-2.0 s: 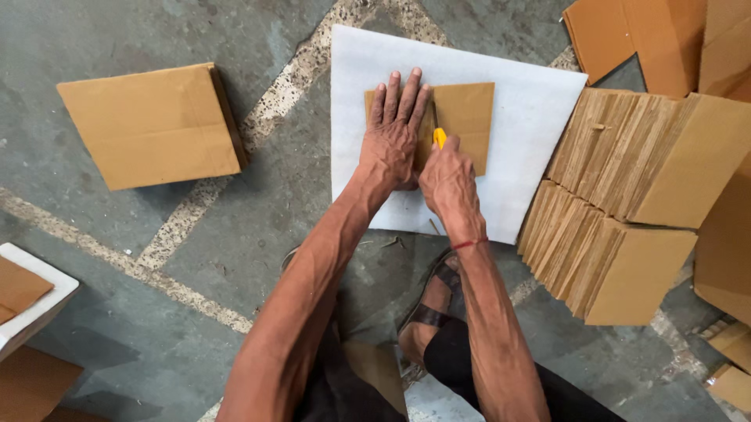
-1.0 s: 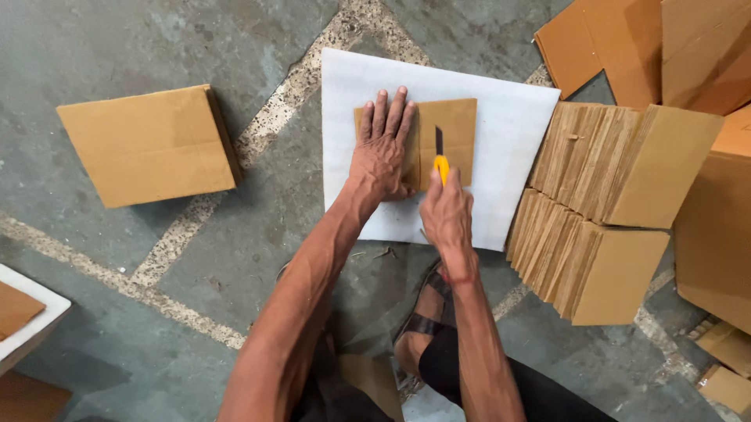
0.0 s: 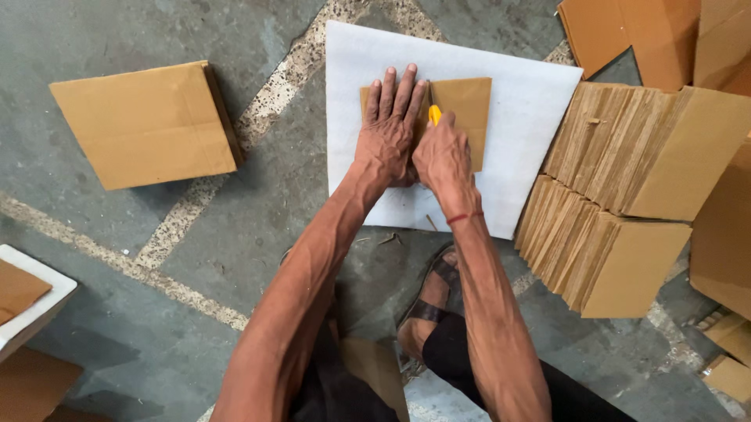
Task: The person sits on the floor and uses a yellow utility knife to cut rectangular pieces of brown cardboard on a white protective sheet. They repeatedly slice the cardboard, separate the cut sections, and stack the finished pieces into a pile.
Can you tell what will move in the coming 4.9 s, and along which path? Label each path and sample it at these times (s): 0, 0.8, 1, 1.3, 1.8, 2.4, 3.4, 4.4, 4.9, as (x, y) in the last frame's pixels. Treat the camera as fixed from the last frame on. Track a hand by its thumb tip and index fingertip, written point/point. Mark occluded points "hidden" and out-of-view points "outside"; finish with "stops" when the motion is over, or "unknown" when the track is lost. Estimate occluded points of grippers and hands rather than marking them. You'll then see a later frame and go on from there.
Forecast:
yellow utility knife: (434, 116) (432, 207) (455, 196) (442, 128) (438, 108) (441, 201) (440, 122) (433, 210) (462, 156)
left hand: (406, 158)/(415, 81) (414, 178)/(413, 79) (408, 178)/(415, 82) (409, 171)/(415, 87) (412, 168)/(413, 87) (412, 177)/(411, 80) (413, 153)/(414, 82) (417, 177)/(411, 80) (409, 179)/(410, 84)
right hand: (429, 125)/(440, 130) (427, 215)/(438, 215) (449, 199)/(458, 202) (433, 129)/(442, 134) (427, 120)/(437, 125) (425, 208)/(435, 209) (428, 132)/(437, 136) (418, 219)/(425, 217) (436, 162)/(443, 163)

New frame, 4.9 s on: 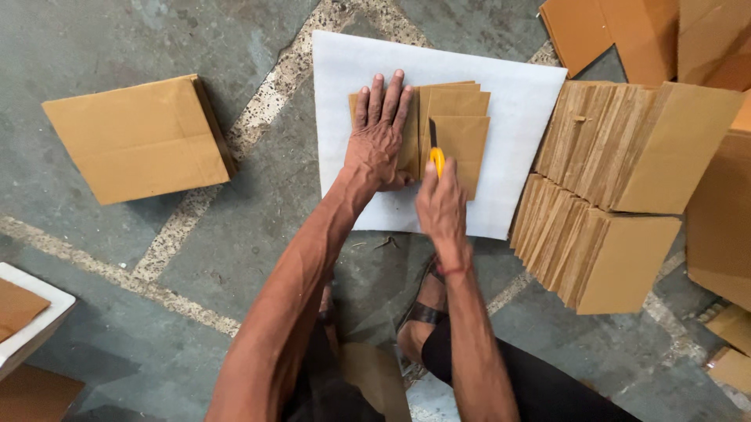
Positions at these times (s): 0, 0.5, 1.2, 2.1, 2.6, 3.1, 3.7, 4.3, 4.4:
yellow utility knife: (438, 159) (424, 125) (427, 217) (502, 198) stops
bundle of brown cardboard pieces: (453, 141) (453, 141) (453, 141) (460, 149) (473, 120) (487, 141) (487, 134) (487, 136) (479, 135)
left hand: (405, 181)/(402, 86) (407, 141)/(408, 77) (408, 177)/(404, 79) (407, 178)/(403, 79) stops
right hand: (430, 164)/(437, 164) (420, 134)/(430, 136) (416, 221)/(424, 216) (445, 154)/(470, 141) (460, 133)/(484, 113) (480, 160)/(480, 170) (486, 162)/(510, 145) (485, 155)/(508, 134) (479, 155)/(504, 134)

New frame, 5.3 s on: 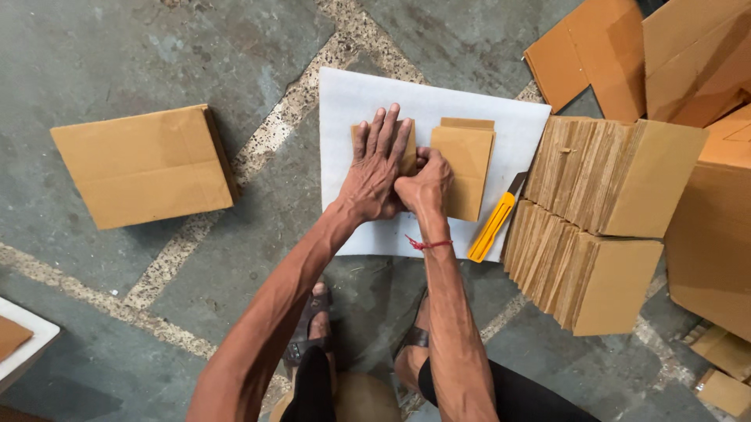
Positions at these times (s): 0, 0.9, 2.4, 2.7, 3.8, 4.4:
bundle of brown cardboard pieces: (462, 169) (457, 159) (420, 160) stops
small brown cardboard rectangle: (386, 161) (460, 162) (421, 160) (413, 159) (419, 154) (420, 156)
left hand: (403, 199)/(402, 120) (435, 180)/(409, 142) (405, 189)/(396, 178) (403, 186)/(398, 177) (395, 200)/(401, 183) (400, 198)/(405, 172)
right hand: (406, 174)/(420, 152) (451, 179)/(482, 153) (445, 190)/(448, 165) (432, 177)/(449, 155) (387, 180)/(447, 142) (391, 183)/(456, 142)

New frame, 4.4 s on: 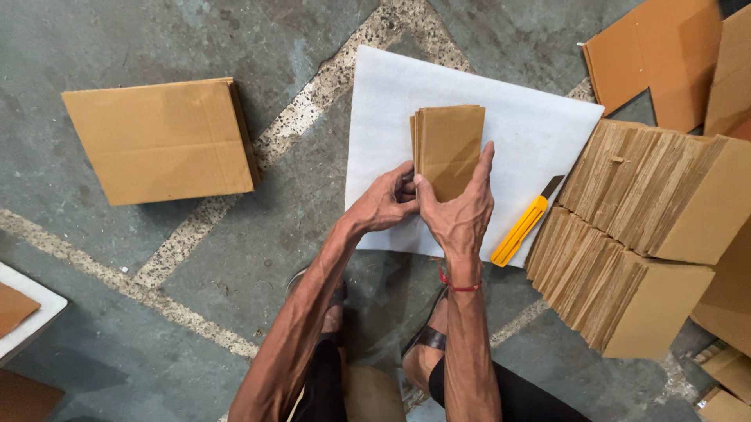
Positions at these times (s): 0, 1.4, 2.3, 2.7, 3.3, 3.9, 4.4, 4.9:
bundle of brown cardboard pieces: (447, 155) (465, 197) (451, 197) (539, 227) (682, 300) (750, 220) outside (717, 224)
small brown cardboard rectangle: (452, 152) (549, 149) stops
left hand: (425, 195)/(431, 166) (410, 206)/(429, 165) (410, 203)/(417, 171) (473, 257)/(488, 215) (531, 349)/(554, 294) (429, 340)/(428, 325) (380, 363)/(388, 346) (312, 226)/(313, 220)
right hand: (419, 179)/(496, 142) (459, 209)/(475, 185) (447, 197)/(455, 179) (506, 263)/(551, 210) (598, 289)/(698, 276) (679, 216)/outside (679, 214)/outside (455, 192)/(497, 158)

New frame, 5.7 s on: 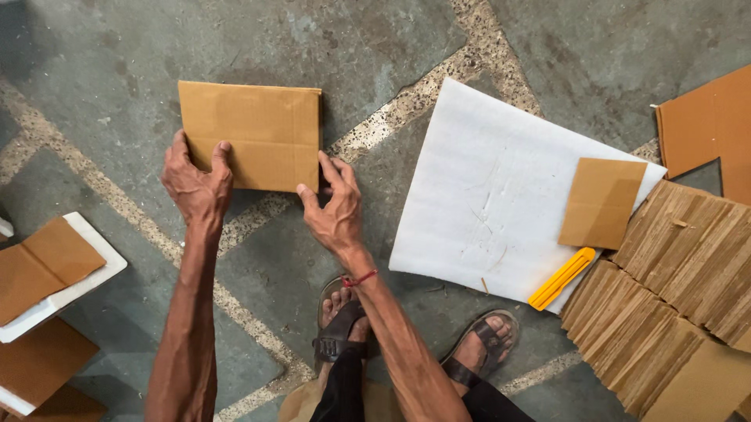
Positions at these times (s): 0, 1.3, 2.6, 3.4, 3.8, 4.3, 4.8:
wide brown cardboard sheets: (252, 137) (493, 235) (496, 201) stops
left hand: (224, 141)/(186, 125) (441, 218)/(446, 198) (439, 194)/(444, 178) (456, 226)/(444, 180) (456, 240)/(442, 184) (456, 242)/(442, 184) (437, 241)/(443, 190)
right hand: (302, 186)/(323, 153) (534, 249)/(536, 239) (547, 221)/(560, 200) (543, 221)/(555, 206) (541, 220)/(559, 207) stops

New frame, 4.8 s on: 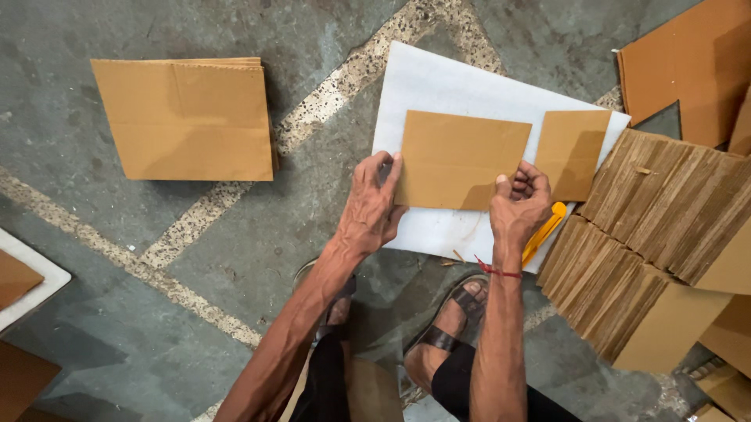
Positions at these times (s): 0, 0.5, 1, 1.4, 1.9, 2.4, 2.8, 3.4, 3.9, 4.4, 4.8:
left hand: (400, 211)/(398, 156) (400, 208)/(397, 155) (397, 210)/(397, 156) (394, 209)/(396, 154) (402, 210)/(396, 159) (404, 168)/(406, 146) (403, 170)/(406, 148) (404, 169)/(407, 144) (407, 176)/(409, 121) stops
right hand: (502, 176)/(520, 165) (501, 178)/(520, 164) (500, 177)/(519, 164) (500, 179)/(520, 162) (500, 178)/(518, 164) (503, 177)/(521, 163) (503, 178)/(520, 164) (505, 178)/(521, 167) (503, 184)/(520, 173) (520, 187)/(538, 175) (555, 174)/(610, 150)

